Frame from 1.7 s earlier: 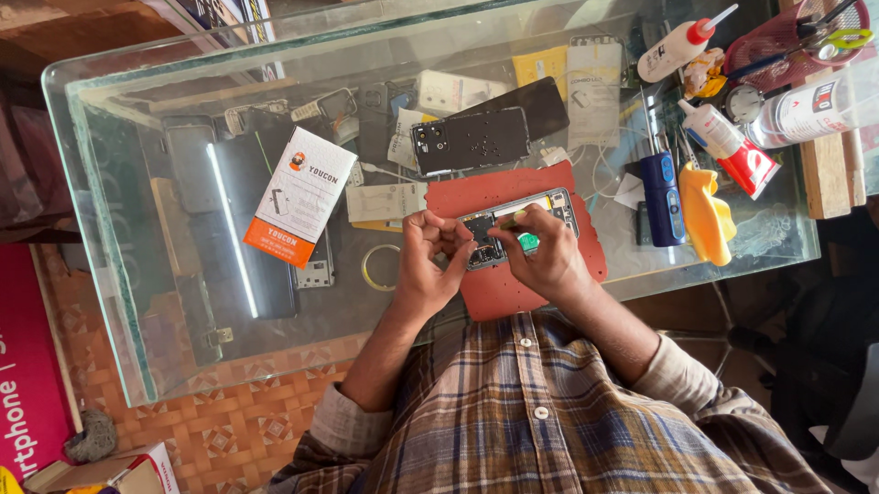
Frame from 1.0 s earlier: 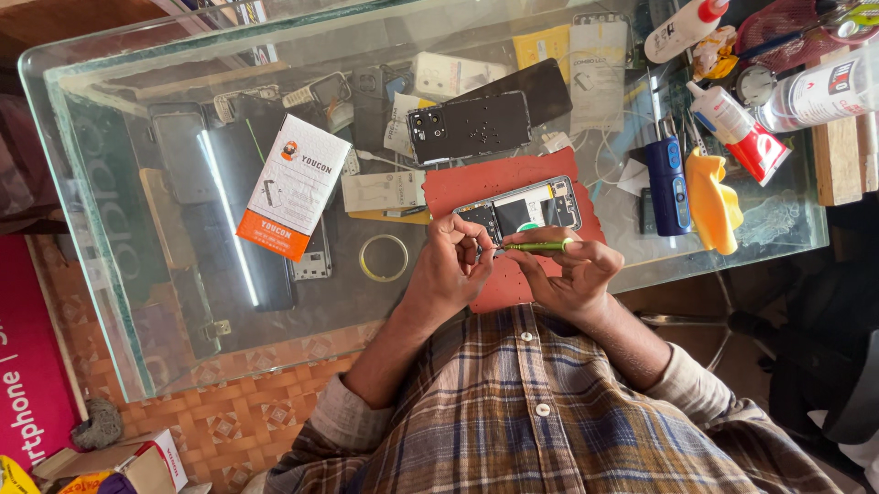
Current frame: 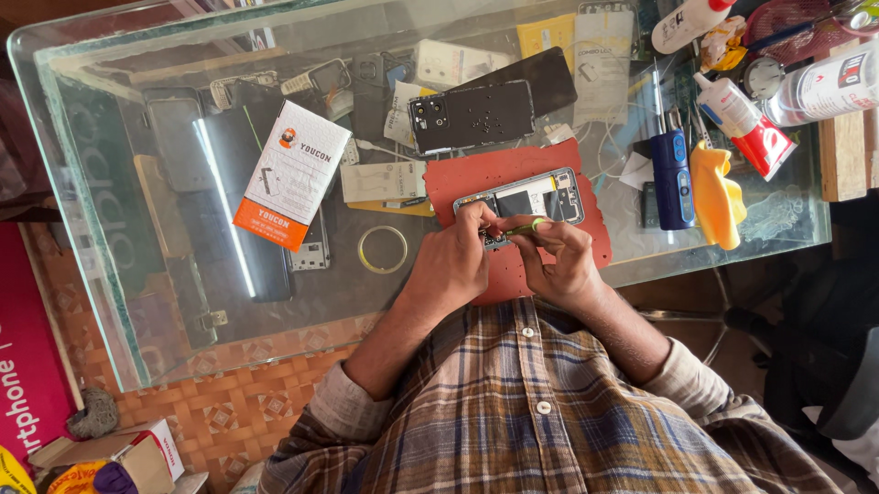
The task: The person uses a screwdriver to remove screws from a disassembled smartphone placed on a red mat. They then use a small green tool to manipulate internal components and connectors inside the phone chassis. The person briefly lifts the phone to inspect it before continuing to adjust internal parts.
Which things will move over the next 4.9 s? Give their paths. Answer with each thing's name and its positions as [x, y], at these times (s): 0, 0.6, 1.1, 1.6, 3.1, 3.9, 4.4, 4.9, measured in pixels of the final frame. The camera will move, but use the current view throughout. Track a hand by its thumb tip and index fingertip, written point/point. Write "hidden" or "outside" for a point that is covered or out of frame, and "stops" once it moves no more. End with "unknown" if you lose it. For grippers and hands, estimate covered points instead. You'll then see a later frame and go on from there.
green precision screwdriver: [522, 229] [507, 229] [504, 226] [501, 224] [585, 219] [587, 218] [572, 214] [543, 239]
opened smartphone chassis: [519, 209] [509, 212] [510, 210] [509, 210] [507, 188] stops
left hand: [480, 245]/[484, 216] [495, 258]/[456, 196] [492, 254]/[457, 196] [493, 255]/[456, 194] [455, 90]/[453, 99] [451, 95]/[453, 93] [447, 161]/[432, 145] [490, 243]/[463, 217]
right hand: [517, 239]/[539, 227] [491, 248]/[514, 228] [495, 244]/[518, 221] [489, 242]/[510, 220] [555, 228]/[613, 214] [558, 228]/[616, 214] [547, 221]/[605, 209] [523, 244]/[584, 242]

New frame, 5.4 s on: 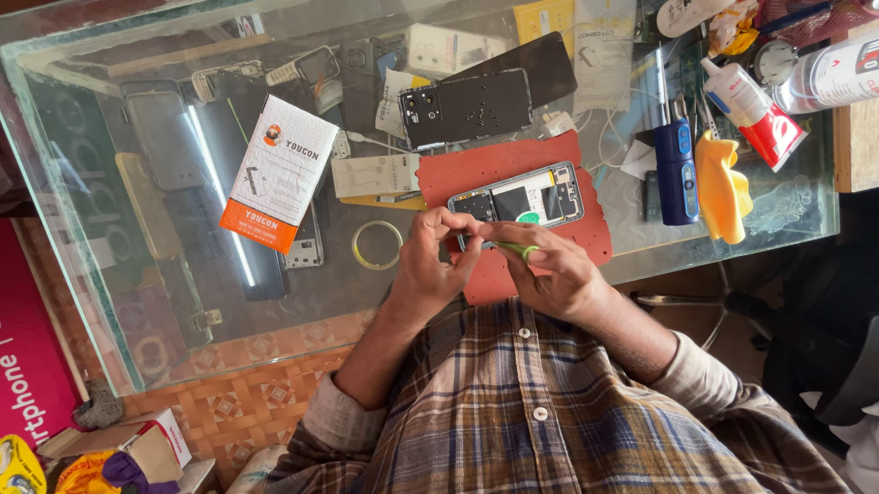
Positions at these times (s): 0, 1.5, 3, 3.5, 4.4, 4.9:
green precision screwdriver: [514, 248] [465, 207] [468, 190] [489, 190] [713, 169] [701, 171]
opened smartphone chassis: [516, 206] [520, 205] [514, 196] [542, 192] stops
left hand: [477, 238]/[451, 218] [450, 224]/[437, 197] [479, 238]/[444, 182] [511, 243]/[470, 182] [529, 121]/[530, 126] [550, 116]/[545, 109]
right hand: [508, 245]/[536, 254] [472, 215]/[472, 203] [471, 207]/[479, 185] [496, 202]/[497, 189] [672, 175]/[755, 163] [659, 182]/[742, 160]

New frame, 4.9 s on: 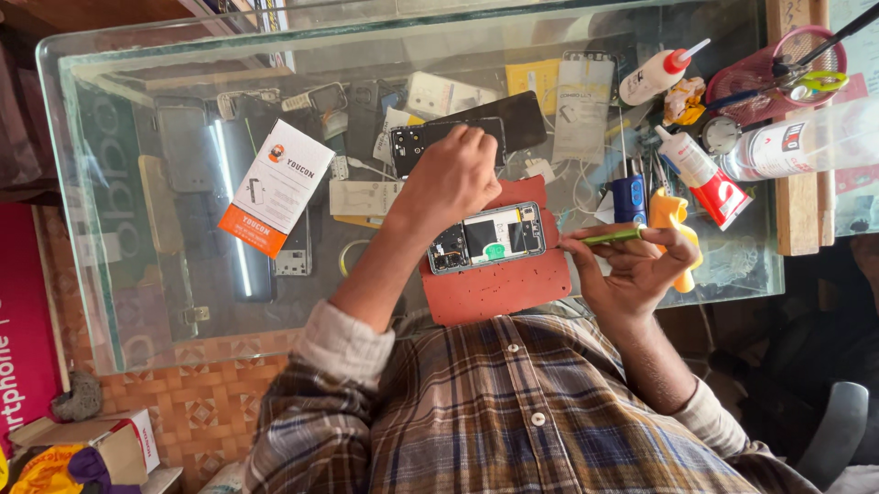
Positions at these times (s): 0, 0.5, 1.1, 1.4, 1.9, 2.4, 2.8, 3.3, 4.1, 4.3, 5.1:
green precision screwdriver: [607, 236] [520, 242] [495, 246] [473, 211] [467, 210] [450, 203] [462, 200] [459, 195] [490, 241] [494, 260] [463, 268]
left hand: [482, 170]/[476, 163] [461, 255]/[433, 243] [465, 248]/[433, 239] [444, 230]/[429, 211] [438, 226]/[428, 206] [432, 153]/[434, 137] [445, 141]/[437, 143] [408, 162]/[399, 159] [447, 273]/[417, 261] [461, 272]/[431, 261] [457, 269]/[427, 261]
right hand: [573, 243]/[639, 231] [504, 251]/[553, 239] [485, 254]/[519, 245] [471, 219]/[485, 211] [465, 218]/[479, 206] [448, 223]/[460, 198] [444, 215]/[463, 192] [448, 207]/[461, 185] [476, 252]/[514, 231] [485, 273]/[524, 256] [465, 275]/[469, 263]

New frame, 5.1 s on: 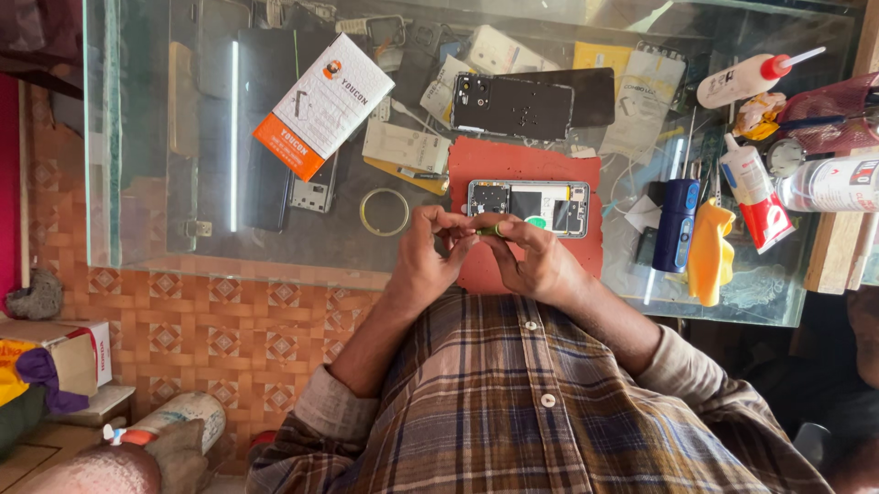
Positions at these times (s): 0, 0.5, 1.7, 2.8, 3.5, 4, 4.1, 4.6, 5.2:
green precision screwdriver: [489, 231] [490, 222] [476, 230] [606, 224] [578, 245] [564, 244] [586, 244] [521, 264] [488, 252]
left hand: [473, 235]/[447, 220] [454, 241]/[448, 216] [477, 236]/[444, 185] [493, 124]/[494, 118] [484, 112]/[483, 101] [483, 195]/[469, 172] [498, 227]/[482, 201] [481, 253]/[471, 222] [468, 246]/[464, 215]
right hand: [485, 240]/[500, 224] [489, 231]/[496, 219] [456, 241]/[477, 221] [571, 232]/[636, 232] [555, 256]/[608, 232] [543, 250]/[597, 227] [552, 254]/[614, 241] [499, 265]/[547, 278] [484, 264]/[488, 255]

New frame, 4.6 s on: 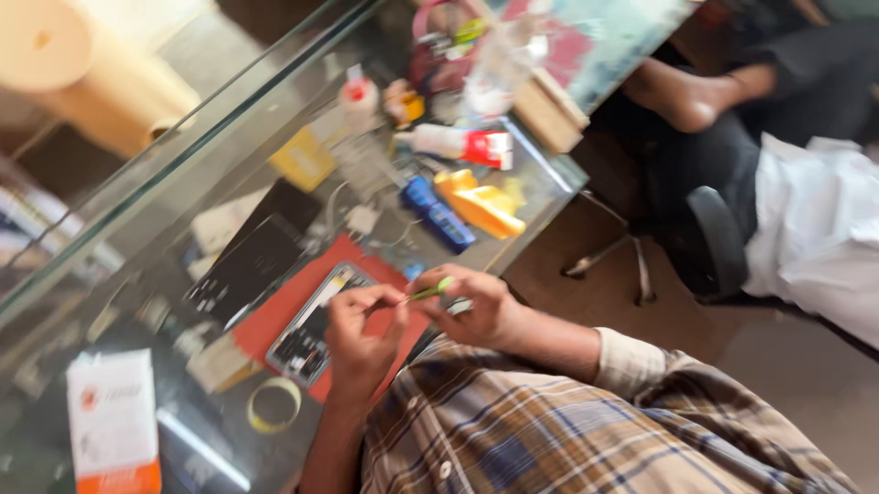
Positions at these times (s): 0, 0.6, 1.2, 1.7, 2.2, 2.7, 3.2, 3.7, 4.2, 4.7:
green precision screwdriver: [429, 291] [404, 305] [449, 242] [447, 232] [444, 229] [455, 221] [449, 223] [448, 221] [451, 220] [470, 218]
left hand: [405, 307]/[372, 297] [397, 307]/[368, 294] [422, 265]/[408, 256] [420, 271]/[414, 240] [423, 261]/[412, 238] [319, 232]/[311, 220] [326, 219]/[321, 222] [330, 227]/[320, 230] [414, 248]/[392, 243] [441, 249]/[412, 244]
right hand: [419, 306]/[452, 283] [414, 314]/[406, 308] [447, 252]/[460, 240] [451, 238]/[457, 224] [445, 247]/[455, 218] [440, 243]/[458, 211] [439, 238]/[452, 213] [444, 235]/[456, 213] [449, 230]/[456, 213] [462, 236]/[493, 206]

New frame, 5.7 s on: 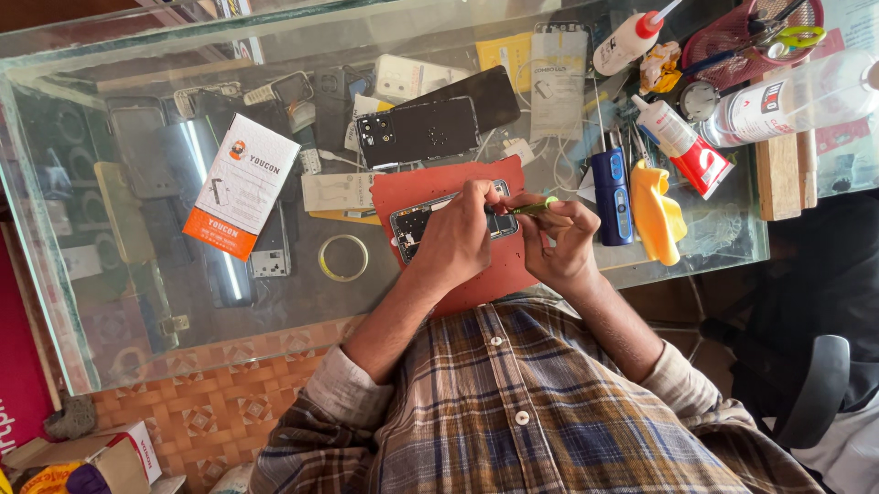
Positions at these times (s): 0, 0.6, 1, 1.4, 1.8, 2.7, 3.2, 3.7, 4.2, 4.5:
green precision screwdriver: [532, 207] [525, 207] [521, 200] [522, 204] [507, 204] [568, 216] [550, 234] [534, 217] [533, 215] [524, 208]
left hand: [480, 222]/[487, 193] [482, 222]/[483, 193] [475, 200]/[455, 172] [425, 139]/[420, 137] [434, 141]/[428, 135] [490, 229]/[464, 209] [508, 238]/[480, 214] [501, 226]/[494, 200] [489, 230]/[492, 202] [478, 211]/[480, 192]
right hand: [523, 216]/[550, 207] [508, 213]/[539, 202] [502, 210]/[534, 190] [497, 217]/[530, 196] [503, 220]/[529, 198] [538, 226]/[595, 218] [526, 241]/[580, 237] [530, 224]/[556, 216] [525, 219]/[552, 212] [514, 219]/[543, 204]

